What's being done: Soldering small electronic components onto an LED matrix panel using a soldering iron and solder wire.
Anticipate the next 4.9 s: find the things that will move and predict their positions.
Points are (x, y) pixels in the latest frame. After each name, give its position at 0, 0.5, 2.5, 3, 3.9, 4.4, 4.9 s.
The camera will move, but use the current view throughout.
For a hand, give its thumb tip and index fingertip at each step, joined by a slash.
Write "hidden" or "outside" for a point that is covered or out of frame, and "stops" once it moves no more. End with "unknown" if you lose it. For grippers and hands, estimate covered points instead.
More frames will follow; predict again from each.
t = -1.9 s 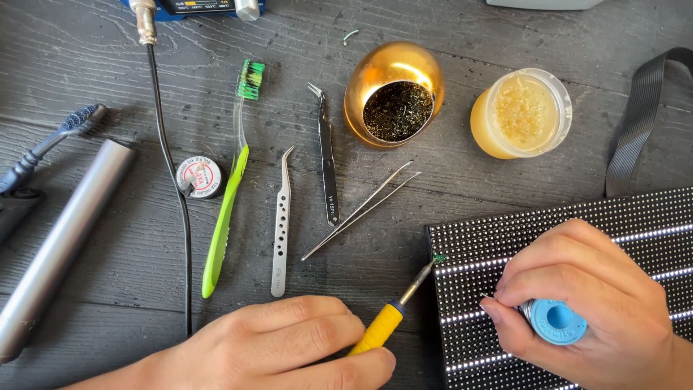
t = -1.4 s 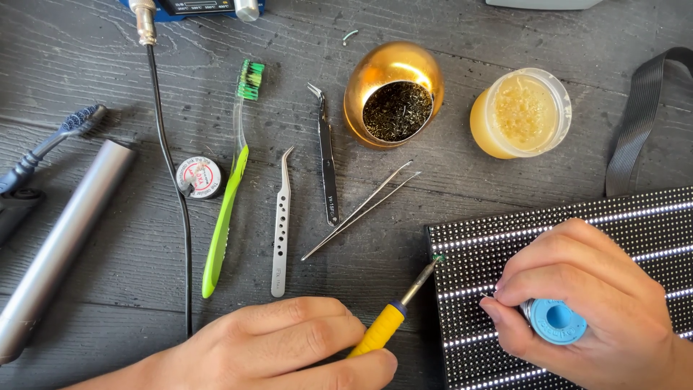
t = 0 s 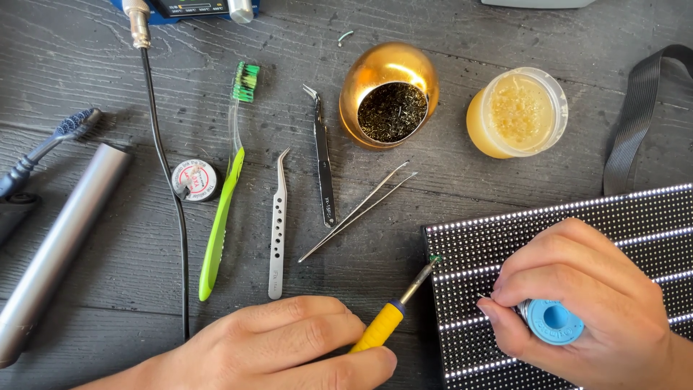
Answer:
yellow-handled soldering iron: (381, 327) (383, 326) (383, 340) (266, 254) outside hidden hidden
blue solder wire spool: (553, 320) (553, 320) (563, 320) outside outside outside outside
left hand: (347, 388)/(381, 361) (351, 388)/(384, 360) outside/(395, 378) (144, 198)/(164, 161) outside unknown
right hand: (478, 296)/(500, 301) (479, 298)/(500, 302) (488, 303)/(512, 300) outside outside outside outside

